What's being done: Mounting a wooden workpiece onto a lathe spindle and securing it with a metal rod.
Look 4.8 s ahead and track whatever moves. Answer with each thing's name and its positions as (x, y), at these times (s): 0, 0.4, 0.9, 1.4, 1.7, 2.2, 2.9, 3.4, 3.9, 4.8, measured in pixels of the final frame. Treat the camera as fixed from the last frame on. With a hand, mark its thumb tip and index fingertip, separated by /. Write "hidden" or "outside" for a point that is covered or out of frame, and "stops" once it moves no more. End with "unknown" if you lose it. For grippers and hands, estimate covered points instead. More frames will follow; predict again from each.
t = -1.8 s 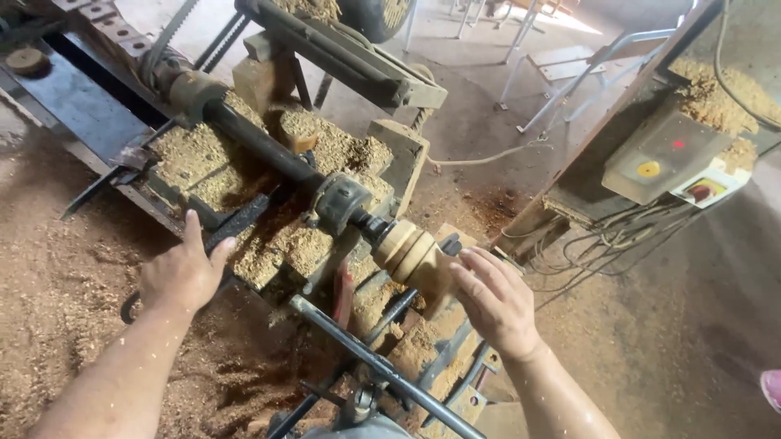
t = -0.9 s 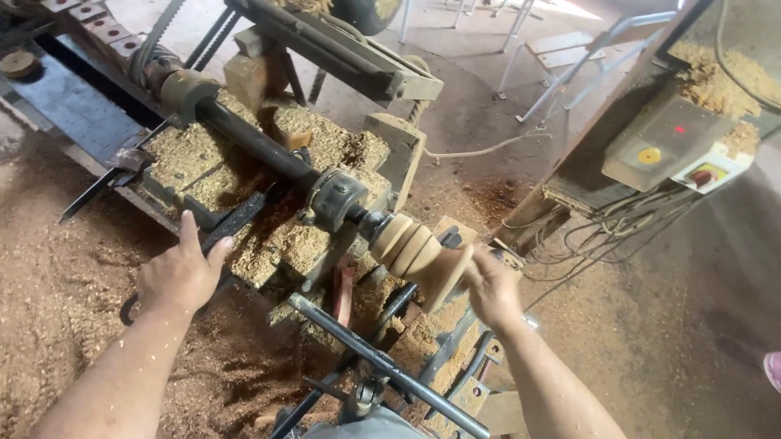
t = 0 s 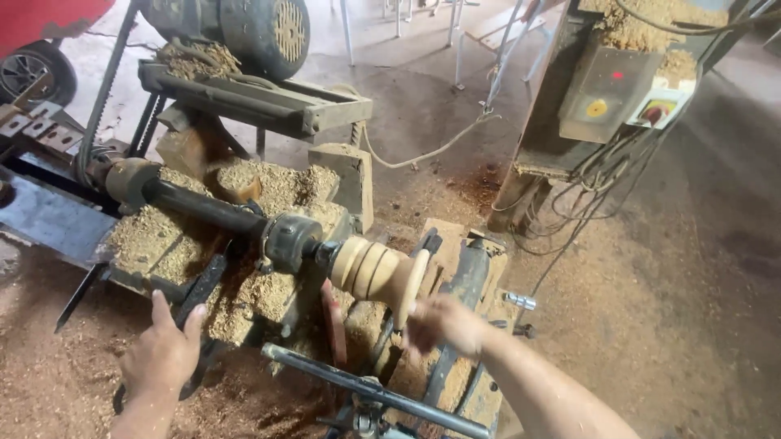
turned wooden workpiece: (382, 276) (375, 274) (378, 272) (374, 272) (377, 272) (371, 271) (379, 272) (354, 283) (357, 284) (366, 277)
long black metal tongs: (189, 307) (186, 308) (187, 304) (188, 304) (190, 301) (184, 308) (185, 309) (172, 319) (174, 319) (159, 341)
left hand: (200, 307)/(155, 293) (197, 309)/(151, 297) (197, 308)/(151, 295) (197, 311)/(151, 298) (197, 309)/(151, 297) (195, 310)/(150, 297) (195, 309)/(151, 298) (185, 312)/(142, 299) (193, 311)/(145, 299) (142, 381)/(150, 354)
right hand: (408, 306)/(412, 338) (415, 283)/(406, 266) (407, 309)/(406, 340) (402, 281)/(395, 268) (405, 293)/(398, 317) (399, 320)/(399, 286) (415, 275)/(402, 269) (370, 335)/(385, 261) (370, 322)/(396, 246) (378, 272)/(407, 239)

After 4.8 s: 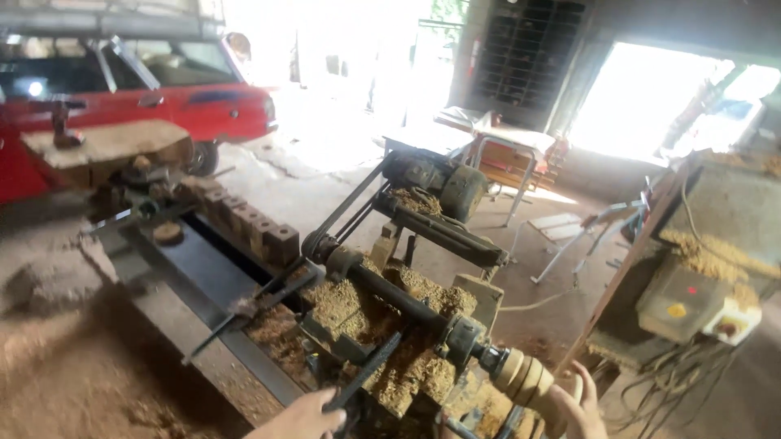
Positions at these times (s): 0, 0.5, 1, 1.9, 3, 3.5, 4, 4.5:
long black metal tongs: (354, 387) (376, 390) (380, 393) (367, 410) (381, 369) (380, 368) (378, 370) (372, 368)
left hand: (343, 415)/(333, 397) (370, 433)/(360, 406) outside/(367, 408) outside (355, 423)/(353, 405) (354, 426)/(349, 405) (351, 431)/(343, 409) (342, 425)/(343, 397)
right hand: (556, 381)/(571, 364) (556, 387)/(571, 363) (557, 382)/(565, 366) (563, 371)/(558, 367) (557, 374)/(565, 369) (565, 374)/(553, 372) (576, 358)/(558, 357) (579, 432)/(564, 377)

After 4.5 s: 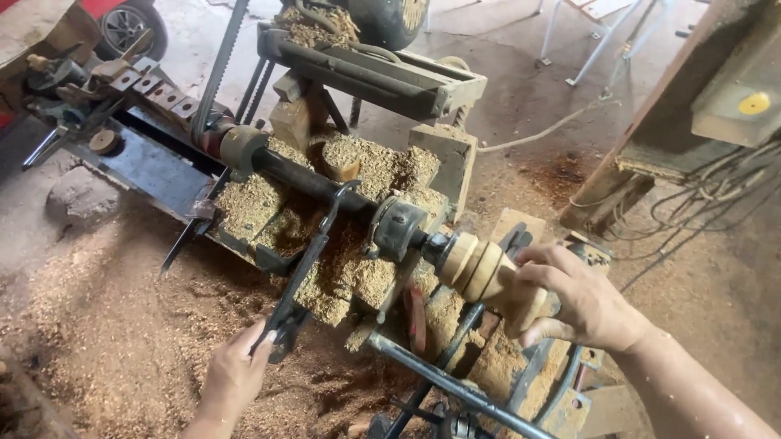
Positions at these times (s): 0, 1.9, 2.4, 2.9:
long black metal tongs: (300, 276) (333, 86) (358, 96) (349, 129)
left hand: (268, 345)/(267, 315) (341, 150)/(339, 136) (352, 148)/(352, 155) (344, 187)/(340, 169)

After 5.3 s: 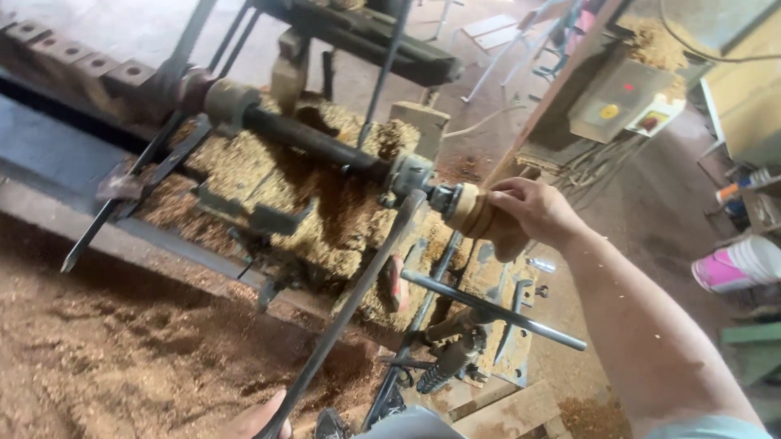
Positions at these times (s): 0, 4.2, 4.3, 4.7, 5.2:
long steel rod wrench: (348, 311) hidden (246, 385) (257, 363) (279, 302)
right hand: (491, 196)/(492, 194) (515, 206)/(506, 198) (515, 214)/(511, 195) (503, 278)/(509, 247) (499, 288)/(511, 261)

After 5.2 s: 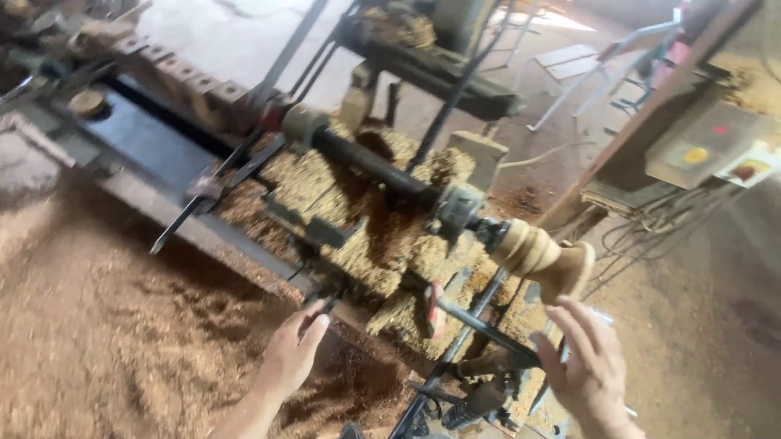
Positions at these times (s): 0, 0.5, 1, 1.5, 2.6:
long black metal tongs: (464, 83) (464, 83) (457, 69) (311, 238) (337, 292)
long steel rod wrench: (317, 311) (337, 299) (337, 299) (337, 299) hidden
left hand: (324, 315)/(323, 299) (427, 157)/(414, 142) (465, 111)/(456, 120) (397, 226)/(384, 216) (315, 354)/(313, 304)
right hand: (535, 335)/(550, 309) (517, 353)/(531, 335) (522, 345)/(536, 342) (525, 356)/(532, 343) (526, 345)/(531, 337)

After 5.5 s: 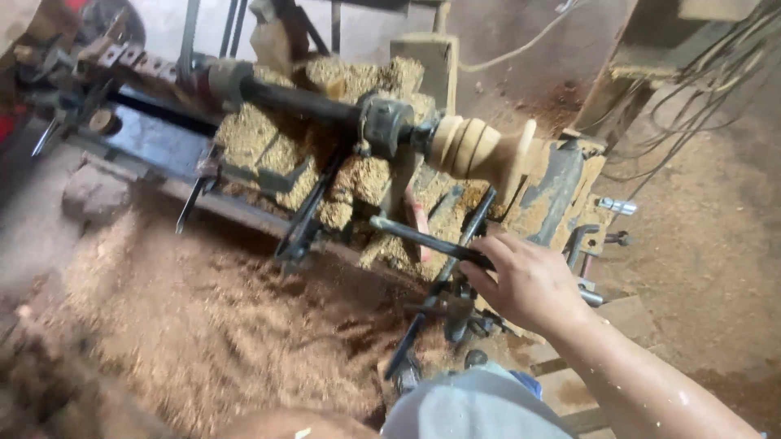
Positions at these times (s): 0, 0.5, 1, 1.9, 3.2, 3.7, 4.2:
flat red tool: (417, 219) (417, 219) (417, 219) (397, 251) outside hidden hidden
right hand: (463, 267)/(470, 250) (458, 272)/(462, 249) (448, 246)/(451, 232) (528, 362)/(524, 358) outside (447, 382)/(468, 362) (459, 344)/(474, 332)

